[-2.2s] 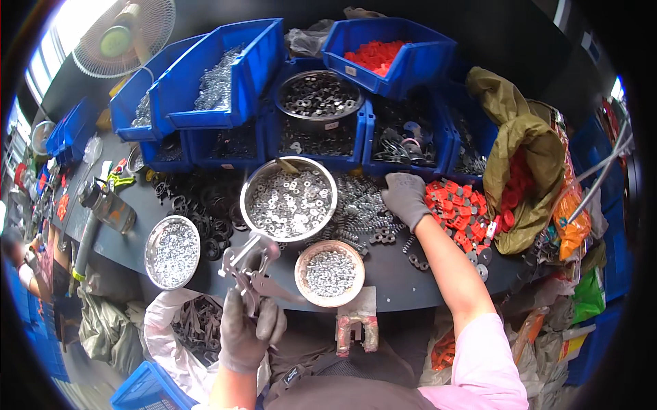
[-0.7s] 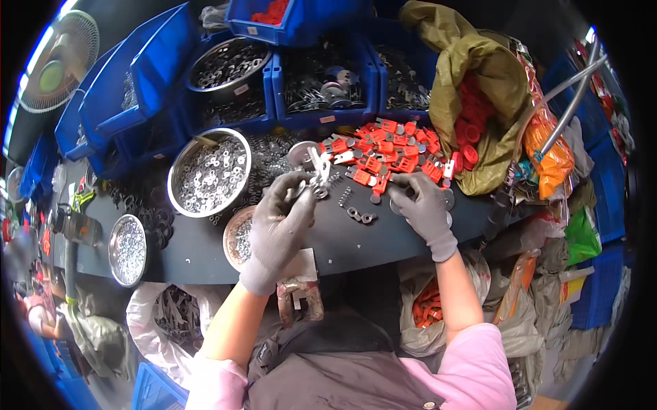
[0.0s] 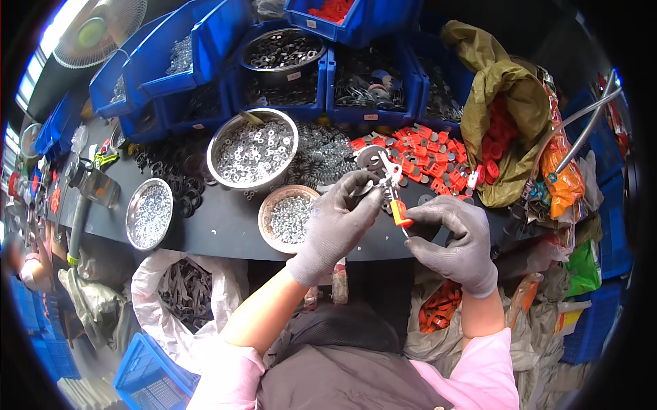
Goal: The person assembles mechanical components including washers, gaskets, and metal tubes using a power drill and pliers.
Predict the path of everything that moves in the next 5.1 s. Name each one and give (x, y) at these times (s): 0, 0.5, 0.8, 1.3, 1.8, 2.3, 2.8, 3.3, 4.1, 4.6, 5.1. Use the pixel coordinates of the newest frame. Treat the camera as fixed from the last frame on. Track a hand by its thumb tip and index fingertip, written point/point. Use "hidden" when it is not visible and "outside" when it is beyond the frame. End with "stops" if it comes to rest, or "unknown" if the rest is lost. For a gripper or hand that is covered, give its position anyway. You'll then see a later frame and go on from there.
metal caulking gun handle: (378, 174) (372, 161) (379, 134) (347, 146) (388, 188) (404, 219) (398, 224) (355, 232) (384, 241) (332, 208) (328, 182)
orange-tipped release lever: (399, 212) (381, 186) (386, 147) (341, 159) (372, 212) (393, 242) (391, 249) (350, 257) (375, 268) (338, 233) (334, 194)
long metal rod: hidden hidden hidden hidden hidden hidden (554, 256) (505, 259) (570, 324) (564, 210) (459, 235)
left hand: (377, 191)/(376, 182) (374, 175)/(377, 169) (384, 161)/(388, 143) (343, 170)/(358, 162) (376, 231)/(381, 203) (393, 255)/(392, 218) (388, 263)/(387, 221) (350, 269)/(346, 232) (371, 281)/(372, 240) (339, 255)/(330, 215) (331, 214)/(335, 186)
right hand: (412, 240)/(413, 216) (381, 217)/(389, 195) (387, 186)/(387, 157) (387, 210)/(396, 202) (390, 202)/(387, 192) (576, 228)/(583, 227) (573, 293)/(574, 288) (525, 242)/(531, 227) (584, 315)/(564, 317) (556, 223)/(564, 206) (462, 292)/(454, 267)

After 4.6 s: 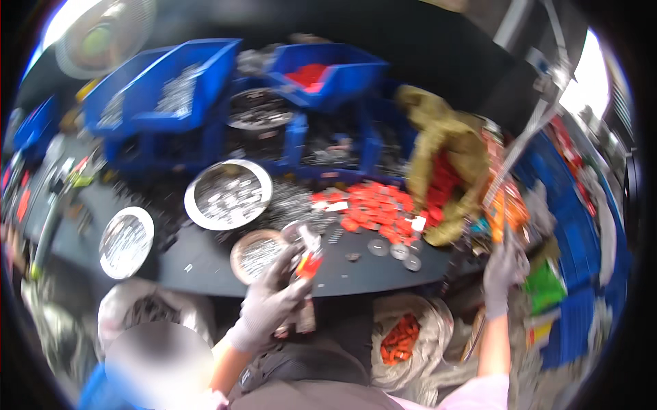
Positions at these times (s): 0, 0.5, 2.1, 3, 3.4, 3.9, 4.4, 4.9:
metal caulking gun handle: (303, 245) (300, 223) (282, 347) (294, 324) stops
orange-tipped release lever: (308, 266) (307, 232) hidden hidden hidden hidden hidden hidden
long metal rod: (508, 234) (410, 262) hidden hidden hidden hidden hidden hidden
orange plastic ring: hidden hidden hidden hidden (401, 357) (401, 346) (352, 271) (335, 262)
steel coil spring: hidden hidden hidden hidden hidden hidden (298, 212) (311, 267)
left hand: (311, 283)/(300, 252) (306, 246)/(306, 226) outside/(301, 374) (261, 286)/(269, 272) (279, 226)/(278, 223) (297, 207)/(296, 197) (297, 211)/(298, 207) (308, 262)/(312, 254)
right hand: (501, 245)/(508, 231) (419, 308)/(409, 285) (329, 314)/(330, 310) (405, 344)/(411, 339) (382, 349)/(389, 348) (398, 347)/(405, 340) (349, 292)/(349, 284) (317, 275)/(313, 272)

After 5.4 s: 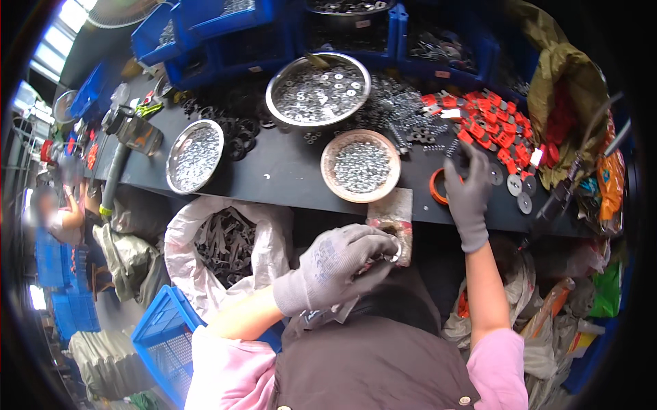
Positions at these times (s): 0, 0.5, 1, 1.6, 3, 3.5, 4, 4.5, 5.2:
orange plastic ring: (441, 186) (441, 186) (441, 186) (441, 186) (444, 210) (388, 252) stops
black ring gasket: (238, 150) (238, 150) (238, 150) (263, 158) hidden (387, 248) (387, 248) hidden hidden
round metal disc: (495, 174) (495, 174) (495, 174) (495, 174) (495, 174) (495, 174) (470, 232) (387, 250) (390, 251)
left hand: (382, 265)/(391, 246) (397, 253)/(394, 237) (372, 236)/(363, 202) (273, 160)/(262, 157) (392, 268)/(403, 237) (392, 276)/(399, 226) (393, 279)/(402, 214) (393, 276)/(402, 221) (360, 176)/(351, 163)
right hand: (451, 160)/(462, 148) (464, 177)/(467, 168) (458, 176)/(457, 174) (452, 178)/(452, 176) (443, 242)/(444, 229) (480, 198)/(486, 177) (471, 245)/(470, 224) (388, 277)/(392, 260) (543, 196)/(576, 205)

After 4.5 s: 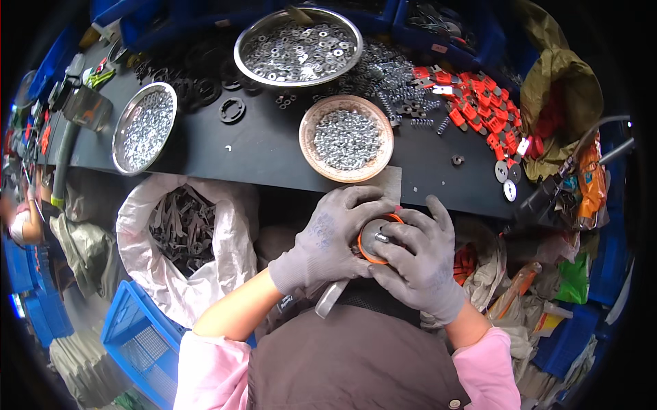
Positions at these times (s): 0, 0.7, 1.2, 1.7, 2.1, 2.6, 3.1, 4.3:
black power drill: (536, 202) (541, 190) (523, 212) (564, 287) (555, 294) (545, 262) (525, 258) (495, 231)
small screw: hidden hidden hidden (416, 228) (404, 244) (409, 237) (401, 230) (369, 242)
left hand: (381, 265)/(392, 205) (341, 150)/(331, 134) (345, 146)/(350, 134) (390, 236)/(398, 214) (396, 258)/(403, 237) (377, 261)/(410, 228) (366, 297)/(391, 251) (366, 293)/(385, 253)
right hand: (377, 267)/(383, 249) (524, 185)/(556, 198) (504, 212)/(526, 209) (569, 305)/(595, 211) (563, 311)/(589, 221) (574, 272)/(573, 209) (540, 270)/(546, 205) (451, 233)/(462, 146)

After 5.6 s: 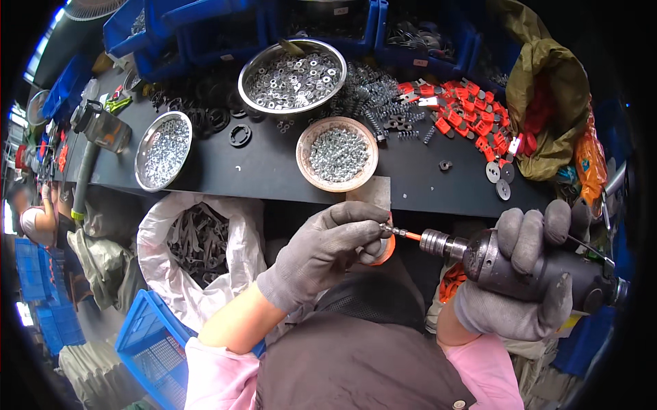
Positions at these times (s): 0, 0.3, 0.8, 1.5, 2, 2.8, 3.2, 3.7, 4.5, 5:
black power drill: (534, 272) (532, 273) (532, 266) (483, 267) (499, 250) (557, 216) (566, 210) hidden hidden hidden
red plastic plunger cap: hidden hidden hidden hidden hidden hidden (526, 143) (528, 152) (440, 180) (375, 245)
small screw: (385, 228) (387, 236) (395, 252) (357, 246) hidden hidden hidden hidden hidden hidden
left hand: (370, 223)/(384, 215) (375, 231)/(387, 223) (373, 259)/(387, 245) (311, 279)/(319, 289) (317, 288)/(324, 295) (289, 85)/(285, 80) (290, 84)/(297, 76) (370, 244)/(368, 243) (178, 159)/(174, 156) (177, 145)/(177, 136)
right hand: (559, 302)/(578, 190) (555, 296)/(573, 194) (569, 277)/(568, 196) (439, 278)/(446, 200) (453, 256)/(466, 166) (522, 238)/(535, 230) (528, 139)/(536, 131) (534, 144)/(537, 137) (441, 190)/(448, 164) (375, 266)/(379, 226)

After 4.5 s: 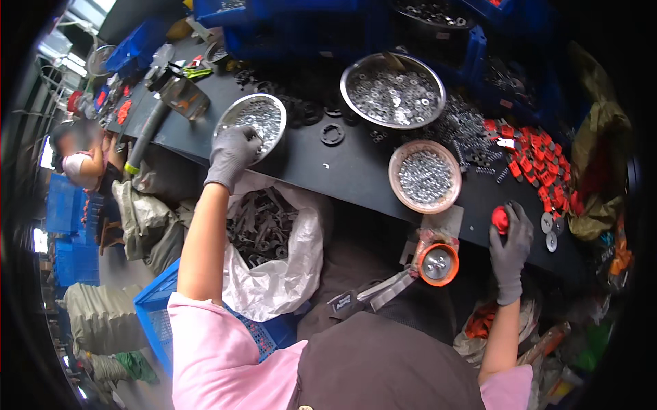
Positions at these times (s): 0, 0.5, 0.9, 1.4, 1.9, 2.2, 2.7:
red plastic plunger cap: (500, 218) (438, 266) (440, 271) (441, 269) (441, 264) (431, 270) (436, 273)
left hand: (259, 142)/(254, 138) (266, 129)/(267, 120) (428, 274)/(440, 261) (410, 274)/(431, 263) (389, 235)/(392, 226) (403, 219)/(403, 214) (388, 239)/(391, 232)
right hand: (498, 228)/(510, 205) (433, 285)/(446, 250) (423, 285)/(442, 249) (442, 280)/(446, 257) (465, 274)/(467, 257) (453, 277)/(462, 264) (413, 281)/(434, 238)

